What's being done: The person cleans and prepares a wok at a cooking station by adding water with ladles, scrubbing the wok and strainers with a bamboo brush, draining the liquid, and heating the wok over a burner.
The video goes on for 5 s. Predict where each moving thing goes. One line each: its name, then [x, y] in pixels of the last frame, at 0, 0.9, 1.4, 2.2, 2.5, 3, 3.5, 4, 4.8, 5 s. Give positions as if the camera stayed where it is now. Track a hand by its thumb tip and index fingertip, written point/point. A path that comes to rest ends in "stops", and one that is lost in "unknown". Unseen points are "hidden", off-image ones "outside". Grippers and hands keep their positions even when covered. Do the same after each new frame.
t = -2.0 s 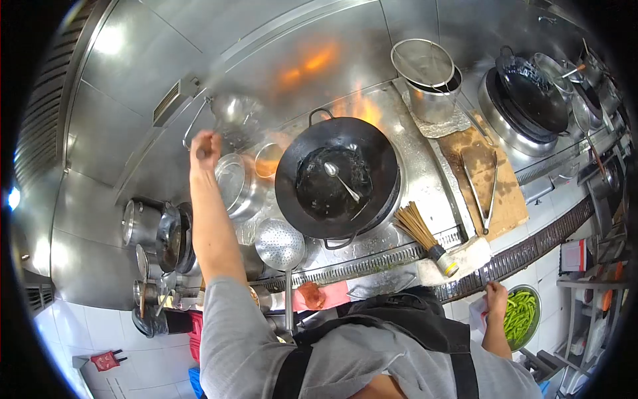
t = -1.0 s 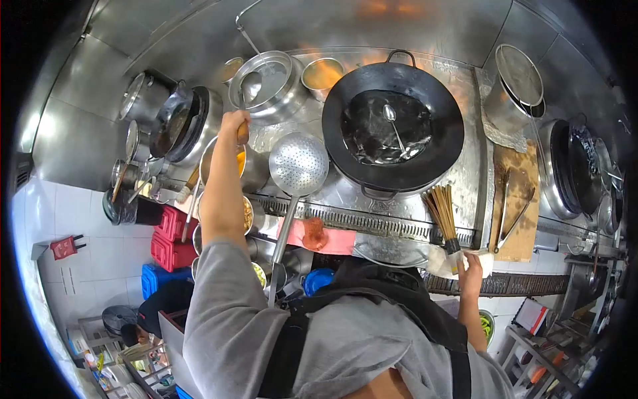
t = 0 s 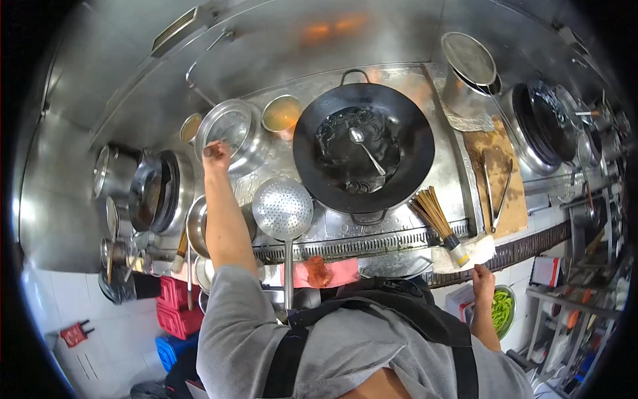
steel ladle with wooden handle: [219, 143] [251, 155] [243, 232] [230, 244] [246, 217] [376, 178] [396, 180] stops
bamboo wok brush: [439, 224] [436, 220] [452, 161] [344, 247] [448, 234] [464, 232] [480, 217] [370, 214] [332, 234] [321, 237]
perforated steel skimmer: [283, 210] [283, 210] [283, 210] [283, 210] [283, 210] [283, 210] [283, 210] [281, 198] [272, 196] [276, 209]
left hand: [218, 139]/[217, 143] [270, 187]/[260, 174] [255, 269]/[254, 257] [241, 283]/[235, 265] [259, 261]/[249, 236] [392, 223]/[374, 198] [362, 249]/[349, 236] [281, 284]/[269, 279] [268, 274]/[261, 272] [275, 289]/[267, 288]
right hand: [473, 271]/[476, 266] [452, 255]/[457, 233] [464, 193]/[467, 176] [378, 252]/[357, 246] [474, 254]/[461, 238] [483, 267]/[486, 246] [498, 258]/[501, 238] [414, 263]/[404, 235] [336, 236]/[322, 236] [339, 241]/[325, 237]

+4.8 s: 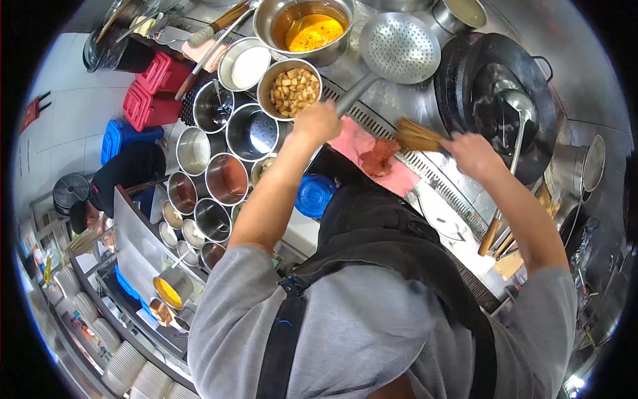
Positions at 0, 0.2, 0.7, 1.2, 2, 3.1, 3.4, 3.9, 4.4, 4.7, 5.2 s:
steel ladle with wooden handle: [516, 155] [516, 155] [516, 155] [516, 155] [521, 163] [508, 228] [492, 216] [514, 246] [524, 228] [516, 211] [511, 228]
bamboo wok brush: [429, 140] [421, 133] [462, 200] [505, 225] [499, 253] [502, 237] [495, 249] [490, 241] [491, 234] [503, 239] [492, 237]
perforated steel skimmer: [398, 50] [391, 63] [385, 66] [404, 74] stops
left hand: [339, 119]/[327, 110] [331, 142]/[318, 132] [338, 150]/[330, 126] [417, 160]/[414, 132] [525, 232]/[535, 230] [535, 296]/[547, 295] [518, 266]/[530, 262] [536, 280]/[543, 275] [547, 258]/[552, 255] [558, 252]/[564, 247] [542, 263]/[548, 260]
right hand: [457, 155]/[440, 139] [462, 165]/[449, 145] [478, 236]/[475, 219] [500, 260]/[508, 246] [496, 283]/[502, 272] [492, 268]/[503, 260] [503, 278]/[509, 264] [498, 258]/[496, 256] [500, 259]/[499, 256] [500, 267]/[504, 260] [495, 255]/[493, 255]

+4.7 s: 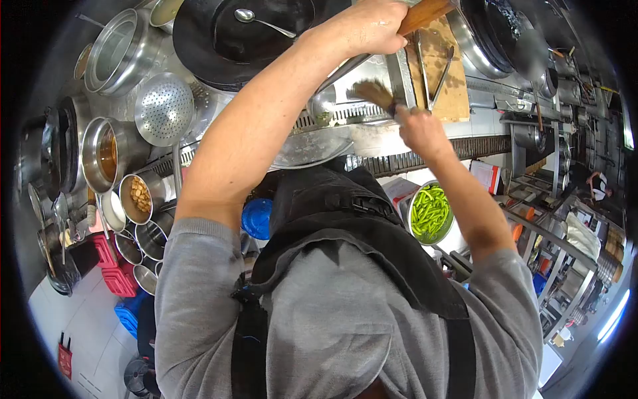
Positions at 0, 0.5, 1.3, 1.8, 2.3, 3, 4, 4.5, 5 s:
steel ladle with wooden handle: [351, 66] [367, 84] [336, 82] [357, 75] [339, 70] [384, 42] [520, 203] [521, 225] [493, 241]
bamboo wok brush: [382, 99] [365, 111] [380, 108] [389, 106] [370, 108] [401, 102] stops
left hand: [409, 38]/[414, 23] [415, 72]/[423, 60] [380, 71]/[392, 59] [417, 48]/[425, 26] [394, 49]/[388, 32] unknown
right hand: [407, 126]/[403, 115] [380, 124]/[381, 125] [334, 128]/[337, 128] [409, 108]/[409, 108] [403, 119]/[402, 117] [433, 163]/[433, 162] [485, 246]/[480, 246] [540, 238]/[541, 227] [517, 245]/[515, 243]

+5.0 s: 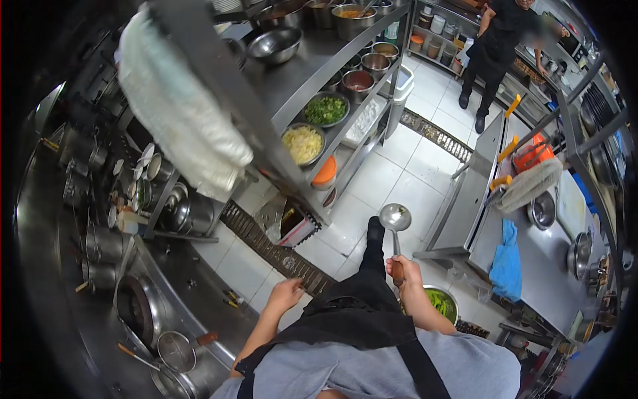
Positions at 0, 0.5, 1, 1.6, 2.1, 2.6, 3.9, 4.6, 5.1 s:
steel ladle with wooden handle: [396, 242] [430, 108] [410, 96] [429, 117] [391, 278] [414, 362] outside outside outside
left hand: [304, 293]/[302, 283] [310, 272]/[308, 267] [309, 247]/[305, 249] [299, 241]/[298, 243] [307, 222]/[307, 221] [360, 267]/[361, 263] [488, 353]/[486, 354] outside outside
right hand: [394, 256]/[391, 258] [426, 122]/[428, 122] [423, 117]/[422, 106] [426, 131]/[424, 130] [372, 297]/[372, 297] [375, 383]/[388, 376] outside outside outside

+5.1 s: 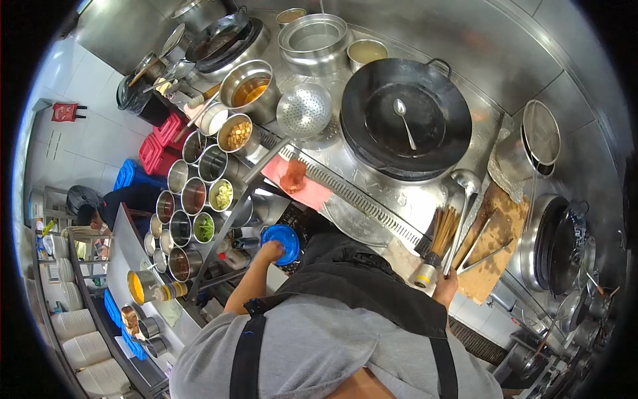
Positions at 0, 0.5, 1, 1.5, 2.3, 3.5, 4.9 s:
wide-rimmed steel water pot: [314, 37] [314, 37] [314, 37] [314, 37] [314, 37] [309, 36] [303, 22]
left hand: [282, 250]/[282, 249] [282, 224]/[285, 227] [266, 246]/[268, 245] [253, 238]/[259, 235] [243, 260]/[249, 255] [281, 34]/[282, 36] [277, 42]/[279, 44]
right hand: [441, 273]/[447, 267] [443, 274]/[448, 270] [382, 285]/[386, 284] [370, 269]/[380, 263] [376, 268]/[378, 266] [317, 49]/[322, 53] outside

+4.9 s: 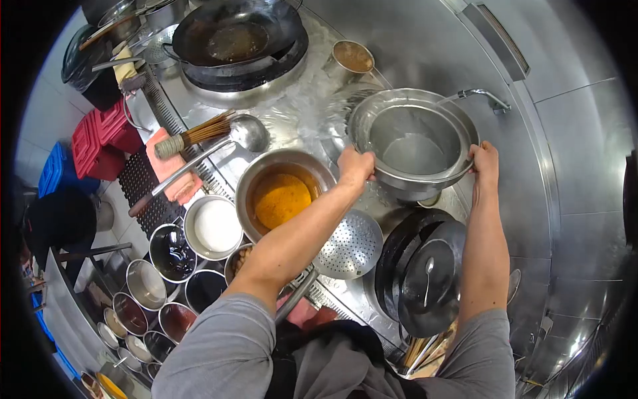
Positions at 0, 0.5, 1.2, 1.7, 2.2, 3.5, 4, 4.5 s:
wide-rimmed steel water pot: [413, 140] [416, 165] [411, 153] [394, 128] [384, 127] [393, 138] stops
reddish-brown scrub rag: [321, 321] [321, 321] [321, 321] [321, 321] [321, 321] [319, 325] [337, 341] [337, 341]
left hand: [370, 157]/[368, 156] [380, 206]/[379, 204] [396, 213]/[398, 211] [393, 181]/[392, 176] [362, 148]/[354, 144] [315, 330]/[309, 311] [328, 336]/[333, 315] [350, 323]/[353, 309]
right hand: [474, 149]/[478, 152] [469, 163]/[476, 168] [386, 172]/[392, 164] [448, 143]/[458, 141] [440, 315]/[447, 304] [357, 359]/[365, 353] [352, 355]/[355, 352] [389, 389]/[389, 387]

